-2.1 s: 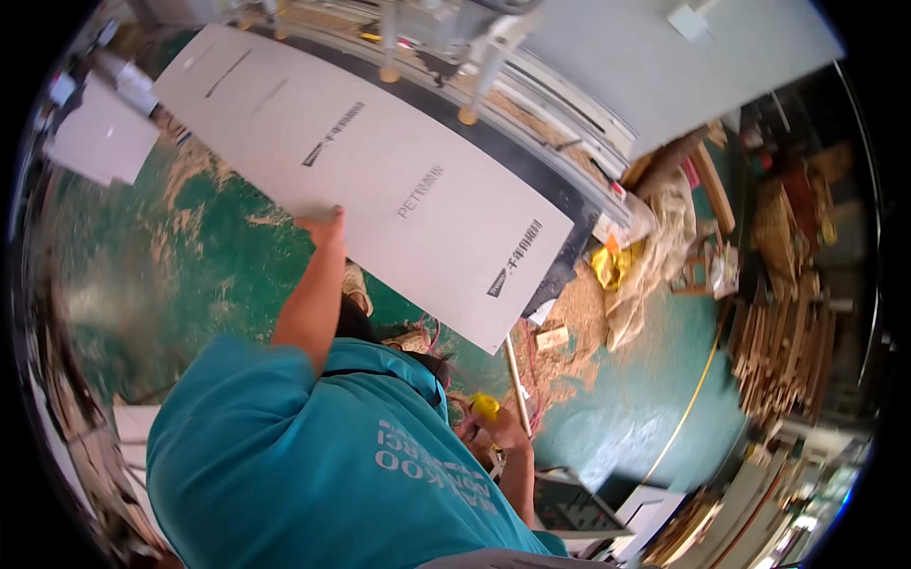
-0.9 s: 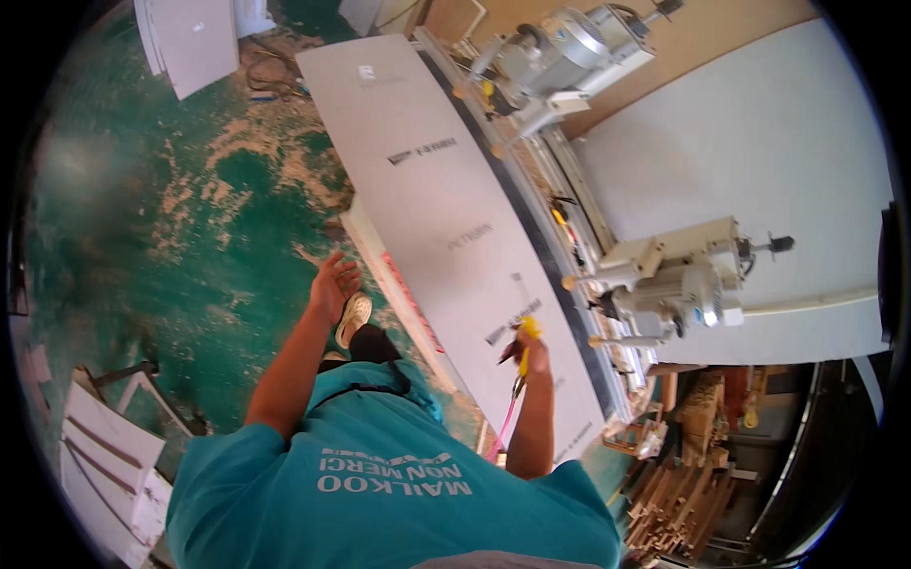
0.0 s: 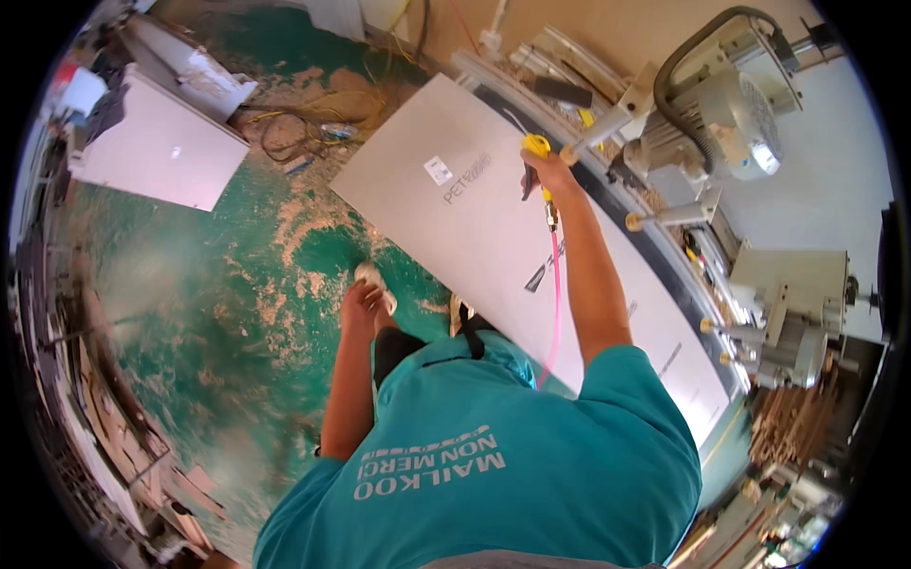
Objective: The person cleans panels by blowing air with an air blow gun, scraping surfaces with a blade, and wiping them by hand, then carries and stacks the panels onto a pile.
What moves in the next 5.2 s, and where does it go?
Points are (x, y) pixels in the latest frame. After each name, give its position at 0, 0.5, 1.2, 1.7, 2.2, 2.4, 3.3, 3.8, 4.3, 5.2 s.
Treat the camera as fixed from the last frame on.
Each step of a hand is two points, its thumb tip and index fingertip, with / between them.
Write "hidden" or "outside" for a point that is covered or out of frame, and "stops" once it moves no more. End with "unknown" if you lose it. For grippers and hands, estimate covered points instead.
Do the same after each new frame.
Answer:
long white panel: (520, 249) (520, 249) (520, 249) (599, 306) (551, 263) (551, 263) (551, 263) (594, 300) (598, 324) (548, 294)
yellow air blow gun with pink hose: (537, 148) (510, 313) (523, 386) (461, 393) (492, 311) (533, 306) (567, 360) (661, 472) (708, 449) (676, 342)
left hand: (356, 281)/(362, 277) (325, 164)/(317, 148) (520, 403)/(516, 388) (467, 411)/(460, 391) (491, 327)/(495, 291) (488, 296)/(499, 272) (355, 181)/(340, 177) (520, 296)/(511, 289) (558, 355)/(549, 350) (505, 345)/(500, 346)
right hand: (512, 166)/(516, 180) (490, 316)/(490, 323) (570, 459)/(579, 454) (617, 423)/(604, 418) (509, 314)/(523, 289) (513, 310)/(518, 293) (550, 346)/(550, 343) (661, 469)/(663, 470) (706, 442)/(701, 443) (668, 346)/(676, 332)

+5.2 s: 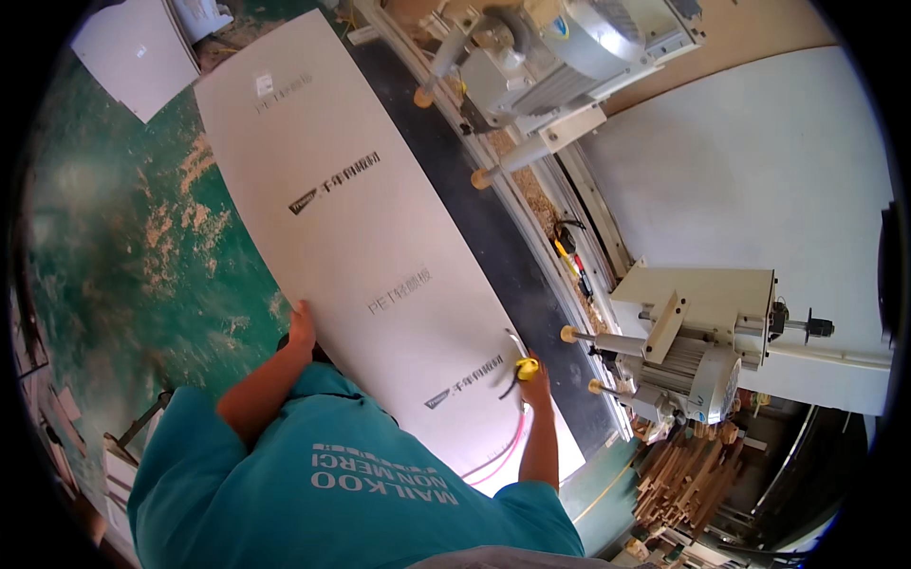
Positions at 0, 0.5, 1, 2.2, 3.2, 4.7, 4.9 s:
long white panel: (377, 270) (385, 364) (435, 362) (429, 303) (411, 324) stops
yellow air blow gun with pink hose: (527, 368) (544, 516) (481, 541) (446, 543) (401, 460) (354, 282) (429, 318)
small metal scraper blade: hidden hidden hidden hidden hidden (524, 385) (552, 423)
left hand: (301, 298)/(304, 306) (308, 318)/(331, 312) (322, 362)/(343, 361) (370, 343)/(354, 319) (333, 299)/(342, 284) (362, 301)/(346, 298) (434, 335)/(418, 334)
right hand: (515, 371)/(530, 357) (540, 506)/(556, 505) (496, 532)/(504, 533) (443, 548)/(436, 539) (392, 464)/(393, 454) (533, 387)/(523, 380) (552, 425)/(545, 423)

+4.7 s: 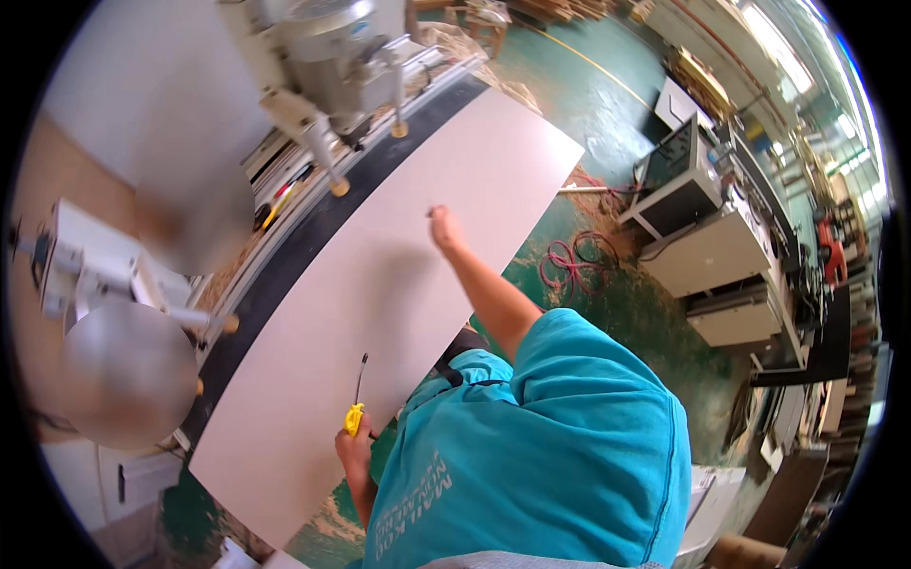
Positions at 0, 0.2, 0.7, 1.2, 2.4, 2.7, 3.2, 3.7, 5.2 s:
yellow air blow gun with pink hose: (353, 420) (363, 356) (400, 261) (412, 241) (399, 221) (412, 230) (411, 327) (434, 502) outside
small metal scraper blade: (430, 213) (481, 156) (478, 81) (505, 77) (529, 113) (534, 123) (467, 103) (339, 265) hidden
left hand: (365, 412)/(369, 421) (377, 348)/(381, 358) (415, 256)/(418, 269) (427, 236)/(428, 250) (412, 218)/(415, 237) (423, 226)/(427, 241) (424, 315)/(422, 325) (433, 494)/(435, 497) outside
right hand: (428, 206)/(427, 213) (483, 157)/(483, 162) (485, 85)/(485, 83) (509, 74)/(505, 77) (578, 135)/(577, 136) (542, 127)/(541, 126) (467, 103)/(465, 102) (335, 270)/(334, 268) (245, 496)/(246, 496)

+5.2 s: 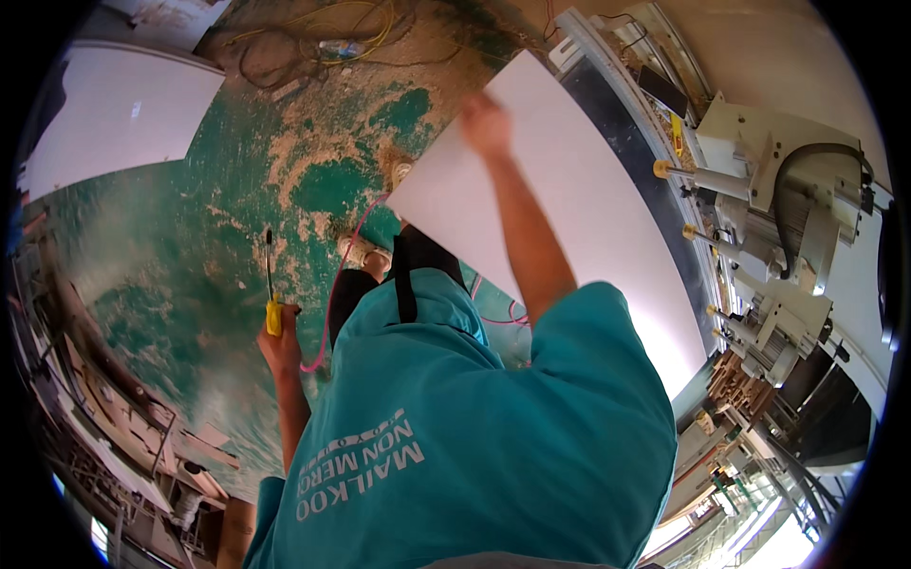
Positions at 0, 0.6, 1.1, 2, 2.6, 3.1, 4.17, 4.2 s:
yellow air blow gun with pink hose: (273, 317) (314, 385) (445, 428) (554, 436) (617, 429) (618, 431) (541, 447) (535, 451)
small metal scraper blade: hidden hidden hidden (613, 364) (658, 412) hidden (720, 392) (730, 392)
left hand: (288, 306)/(292, 308) (323, 376)/(324, 372) (453, 419)/(452, 414) (562, 432)/(557, 429) (623, 428)/(617, 426) (623, 431)/(614, 431) (554, 435)/(550, 429) (547, 439)/(544, 433)
right hand: (464, 109)/(463, 110) (416, 205)/(409, 203) (486, 253)/(474, 256) (625, 360)/(620, 360) (661, 408)/(659, 407) (655, 404)/(654, 403) (722, 391)/(723, 390) (732, 390)/(733, 389)

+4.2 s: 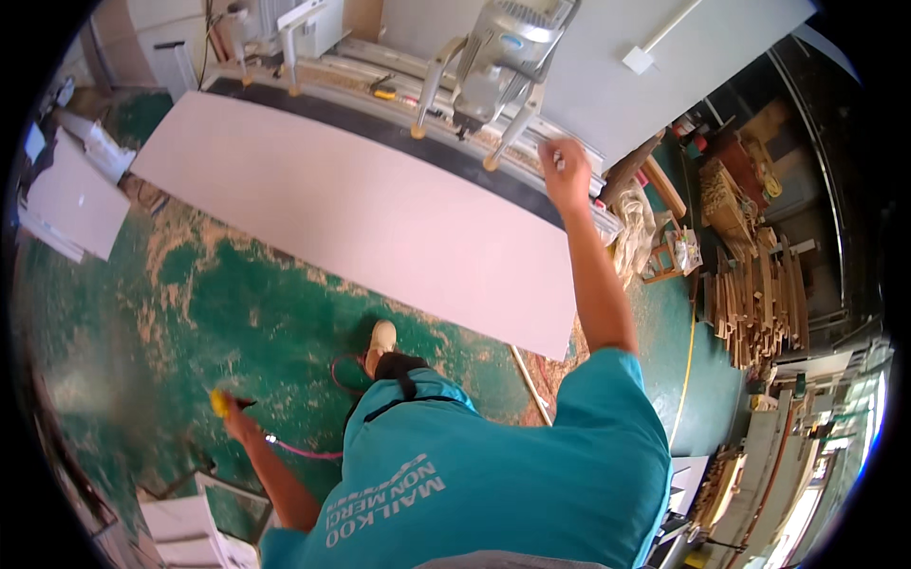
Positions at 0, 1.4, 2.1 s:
long white panel: (373, 213) (335, 194) (384, 212)
yellow air blow gun with pink hose: (221, 404) (398, 250) (453, 188)
left hand: (233, 383)/(239, 383) (231, 220)/(228, 226) (360, 256)/(360, 257)
right hand: (551, 150)/(554, 148) (405, 248)/(403, 254) (457, 190)/(457, 196)

